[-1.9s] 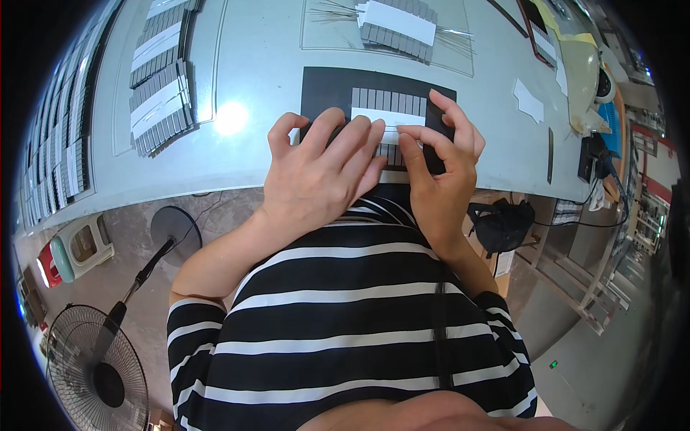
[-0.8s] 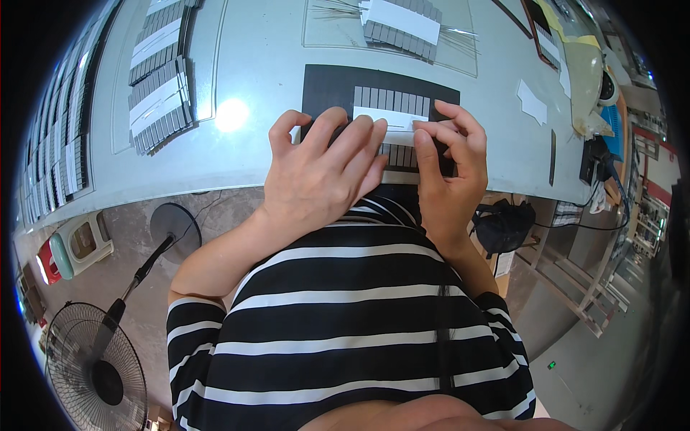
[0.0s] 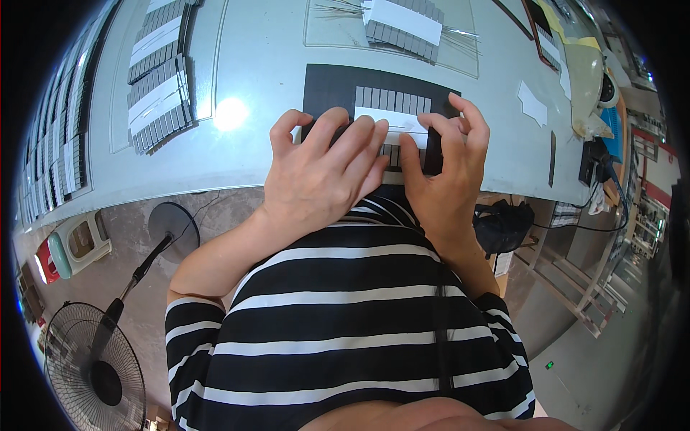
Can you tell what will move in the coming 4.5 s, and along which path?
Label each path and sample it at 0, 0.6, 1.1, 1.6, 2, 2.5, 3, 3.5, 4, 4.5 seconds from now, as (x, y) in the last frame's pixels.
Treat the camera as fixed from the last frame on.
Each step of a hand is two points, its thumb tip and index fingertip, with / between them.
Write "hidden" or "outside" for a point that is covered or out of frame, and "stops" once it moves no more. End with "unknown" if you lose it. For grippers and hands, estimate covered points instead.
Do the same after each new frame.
gray strip bundle with white paper band: (390, 136) (387, 149) (173, 91) (167, 100) (172, 100) (174, 119) (192, 146) hidden hidden hidden
stack of gray strip bundles with white bands: (160, 106) (160, 106) (160, 106) (160, 106) (166, 108) (159, 136) (178, 161) (232, 212) (367, 128) (395, 128)
right hand: (408, 138)/(424, 119) (456, 104)/(459, 95) (404, 97)/(407, 85) (218, 68)/(241, 33) (189, 90)/(218, 41) (176, 102)/(159, 79) (183, 132)/(161, 121) (231, 188)/(202, 179) (370, 146)/(373, 103) (384, 141)/(400, 94)

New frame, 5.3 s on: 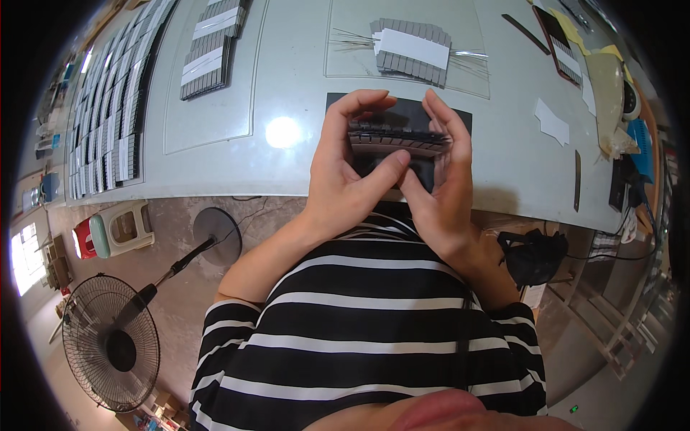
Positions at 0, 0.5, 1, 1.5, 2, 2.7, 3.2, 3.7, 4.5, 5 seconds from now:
left hand: (404, 159)/(379, 91) (402, 175)/(389, 119) (404, 181)/(380, 114) (355, 144)/(379, 124) (358, 143)/(386, 129) (362, 149)/(385, 128) unknown
right hand: (399, 162)/(437, 101) (405, 176)/(427, 119) (405, 169)/(442, 110) (412, 179)/(456, 137) (416, 186)/(432, 162) (413, 190)/(432, 164) (412, 189)/(433, 162) (412, 189)/(446, 158) (416, 197)/(450, 153) (417, 198)/(450, 152)

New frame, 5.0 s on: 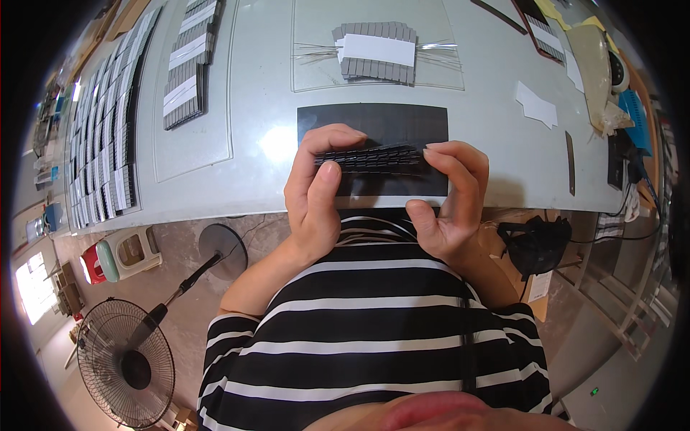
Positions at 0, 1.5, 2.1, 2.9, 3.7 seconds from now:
stack of gray strip bundles with white bands: (370, 161) (370, 161) (387, 159) (308, 133) (204, 142)
left hand: (331, 165)/(354, 140) (333, 166)/(355, 139) (358, 164)/(372, 150) (301, 134)/(292, 113) (201, 136)/(178, 126)
right hand: (398, 202)/(425, 152) (408, 204)/(423, 158) (404, 165)/(411, 133) (374, 154)/(376, 105) (367, 152)/(368, 104)

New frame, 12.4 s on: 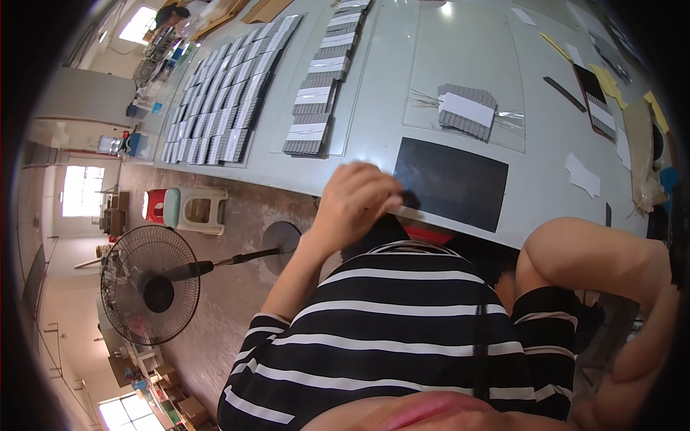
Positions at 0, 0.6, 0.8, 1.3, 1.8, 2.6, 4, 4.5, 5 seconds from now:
gray strip bundle with white band and wire tie: (468, 109) (468, 109) (468, 109) (468, 109) (466, 117) (465, 114) (470, 124) (453, 168) (448, 190)
left hand: (399, 201)/(395, 190) (430, 98)/(431, 92) (432, 106)/(432, 102) (423, 109)/(424, 103) (421, 107)/(421, 102) (424, 111)/(424, 107) (433, 120)/(431, 114) (414, 154)/(409, 152) (423, 229)/(431, 193)
right hand: (575, 411)/(558, 400) (518, 103)/(522, 102) (515, 120)/(519, 115) (511, 124)/(516, 121) (508, 125)/(513, 121) (508, 121)/(509, 116) (510, 127)/(512, 123) (496, 177)/(495, 170) (493, 199)/(494, 182)

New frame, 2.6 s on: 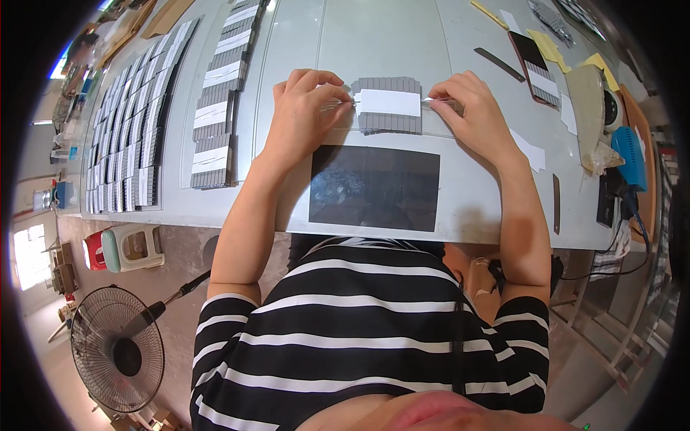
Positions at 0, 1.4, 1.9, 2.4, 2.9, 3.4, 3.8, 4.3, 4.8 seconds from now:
gray strip bundle with white band and wire tie: (389, 102) (397, 113) (388, 165) (384, 188) stops
left hand: (343, 106)/(343, 101) (356, 113)/(353, 108) (341, 156)/(336, 155) (364, 232)/(367, 194) (368, 234)/(370, 198) (366, 235)/(371, 197) (367, 236)/(364, 201) (354, 226)/(342, 193) (371, 221)/(362, 189)
right hand: (436, 103)/(437, 98) (441, 111)/(443, 107) (435, 166)/(433, 159) (434, 187)/(433, 171) (397, 213)/(407, 175) (392, 235)/(399, 193) (380, 237)/(380, 195) stops

